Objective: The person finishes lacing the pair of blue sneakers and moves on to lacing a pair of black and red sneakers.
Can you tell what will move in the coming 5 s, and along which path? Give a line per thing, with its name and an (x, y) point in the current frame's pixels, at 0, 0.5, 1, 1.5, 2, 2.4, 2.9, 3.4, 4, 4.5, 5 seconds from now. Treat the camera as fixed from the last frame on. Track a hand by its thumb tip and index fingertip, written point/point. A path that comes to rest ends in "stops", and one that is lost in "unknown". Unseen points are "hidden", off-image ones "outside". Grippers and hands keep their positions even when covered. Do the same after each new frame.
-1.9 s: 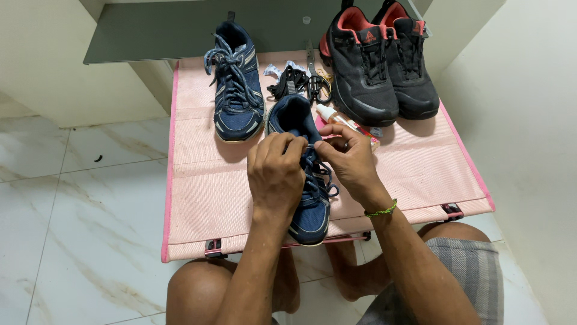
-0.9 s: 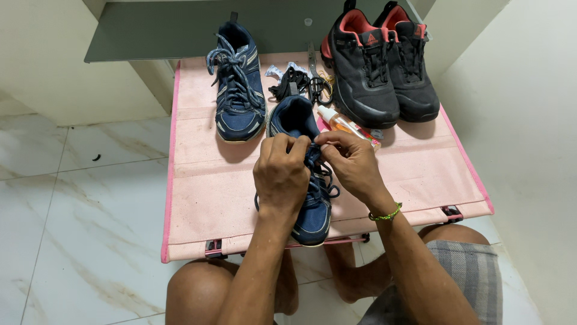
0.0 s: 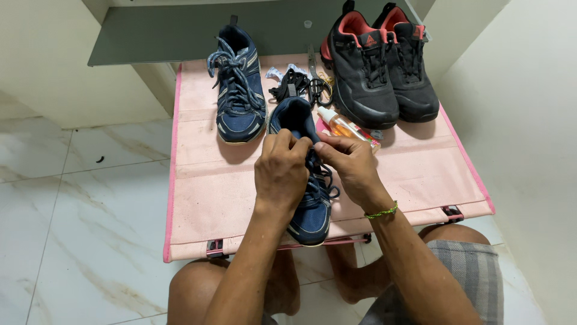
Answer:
navy blue sneaker: (305, 172) (305, 172) (304, 172) (304, 173) (302, 172) (301, 173) (302, 172) (301, 173) (301, 172) (300, 172) (293, 174)
blue shoelace: (316, 172) (316, 172) (314, 172) (316, 175) (313, 174) (309, 173) (309, 173) (308, 173) (308, 173) (306, 174) (295, 172)
left hand: (298, 147)/(308, 148) (299, 147)/(307, 146) (298, 145)/(306, 147) (300, 147)/(307, 149) (300, 146)/(306, 148) (297, 144)/(299, 146) (292, 147)/(297, 150) (297, 146)/(301, 149) (300, 145)/(303, 148) (297, 145)/(301, 148) (271, 136)/(279, 140)
right hand: (316, 147)/(318, 135) (316, 147)/(317, 136) (318, 147)/(318, 136) (315, 162)/(317, 137) (311, 159)/(312, 137) (309, 156)/(310, 140) (309, 159)/(316, 132) (311, 160)/(314, 134) (310, 159)/(312, 136) (304, 157)/(305, 138) (302, 163)/(310, 137)

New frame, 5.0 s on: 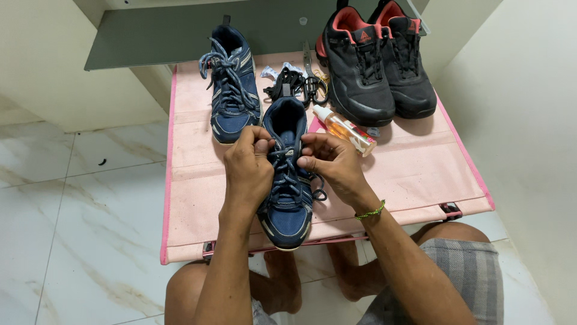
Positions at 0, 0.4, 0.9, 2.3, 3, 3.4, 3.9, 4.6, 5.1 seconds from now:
blue shoelace: (288, 172) (294, 176) (296, 174) (296, 173) (297, 173) (294, 173) (295, 173) (301, 172) (301, 171)
left hand: (262, 136)/(271, 140) (275, 134)/(277, 137) (287, 149)/(289, 142) (294, 147)/(295, 149) (290, 146)/(296, 147) (289, 138)/(291, 136) (274, 143)/(288, 132) (299, 146)/(296, 146) (292, 148)/(293, 145)
right hand: (295, 163)/(303, 136) (288, 162)/(299, 137) (299, 151)/(300, 145) (303, 154)/(304, 155) (306, 154)/(306, 158) (310, 149)/(308, 148) (305, 149)/(309, 141) stops

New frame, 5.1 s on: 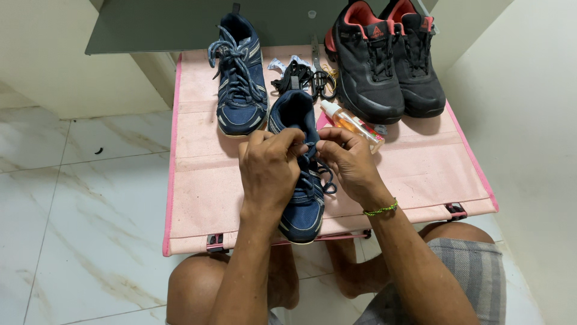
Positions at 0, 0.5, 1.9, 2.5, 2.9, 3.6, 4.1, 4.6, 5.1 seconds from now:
left hand: (303, 142)/(304, 139) (300, 137)/(300, 143) (300, 140)/(301, 150) (304, 143)/(301, 149) (304, 145)/(300, 145) (301, 133)/(294, 135) (307, 135)/(298, 142) (302, 135)/(293, 144) (288, 139)/(309, 141)
right hand: (316, 144)/(317, 135) (315, 145)/(316, 135) (312, 147)/(311, 133) (309, 149)/(307, 133) (307, 157)/(310, 130) (313, 147)/(314, 137) (316, 147)/(312, 150) (320, 148)/(317, 155) (320, 148)/(318, 157)

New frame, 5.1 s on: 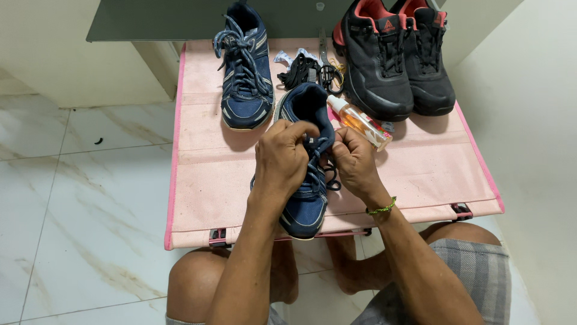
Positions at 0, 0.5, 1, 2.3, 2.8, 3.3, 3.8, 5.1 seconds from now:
blue shoelace: (317, 162) (320, 162) (316, 163) (313, 154) (314, 153) (322, 147) (327, 144) (332, 139)
left hand: (296, 133)/(317, 136) (321, 128)/(313, 132) (320, 130)/(313, 128) (298, 124)/(308, 117) (283, 134)/(296, 128) (281, 136)/(292, 131) (305, 125)/(287, 132) (295, 124)/(283, 133)
right hand: (327, 143)/(325, 152) (318, 142)/(318, 133) (324, 138)/(321, 144) (326, 134)/(328, 131) (323, 134)/(324, 134) (342, 125)/(336, 130) (353, 126)/(343, 133) (325, 127)/(328, 133)

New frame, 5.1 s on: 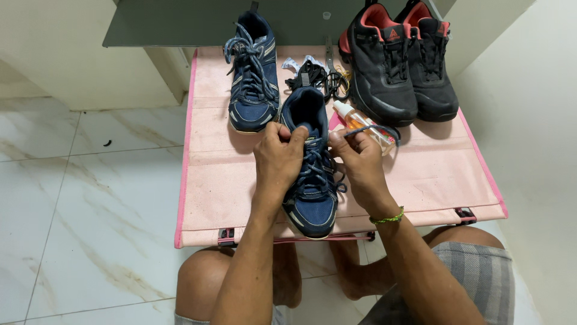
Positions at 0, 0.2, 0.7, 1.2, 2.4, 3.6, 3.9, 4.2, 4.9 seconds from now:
left hand: (302, 127)/(289, 136) (300, 123)/(289, 136) (334, 143)/(338, 134) (327, 141)/(331, 140) (321, 152)/(330, 136) (311, 139)/(314, 136) (314, 138)/(314, 139) (300, 133)/(299, 141) (334, 156)/(330, 147)
right hand: (330, 131)/(333, 137) (341, 130)/(332, 138) (337, 156)/(337, 138) (340, 149)/(337, 140) (334, 148)/(330, 144) (352, 146)/(347, 138) (341, 153)/(340, 139) (353, 139)/(356, 134) (329, 153)/(331, 142)

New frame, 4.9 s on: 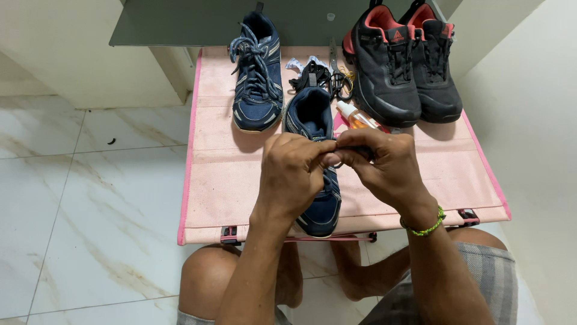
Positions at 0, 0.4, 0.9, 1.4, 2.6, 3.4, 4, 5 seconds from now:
blue shoelace: (338, 150) (337, 145) (343, 148) (332, 166) (319, 167) (321, 166) (318, 167) (315, 168)
left hand: (339, 155)/(335, 146) (346, 157)/(336, 123) (339, 149)/(340, 150) (316, 130)/(297, 137) (296, 139)/(294, 133) (304, 148)/(296, 128) (311, 147)/(298, 126) (298, 146)/(295, 130)
right hand: (334, 152)/(336, 141) (342, 146)/(341, 139) (363, 121)/(378, 109) (329, 123)/(321, 115) (305, 140)/(300, 135) (315, 138)/(312, 132) (308, 137)/(309, 138) (305, 139)/(302, 135)

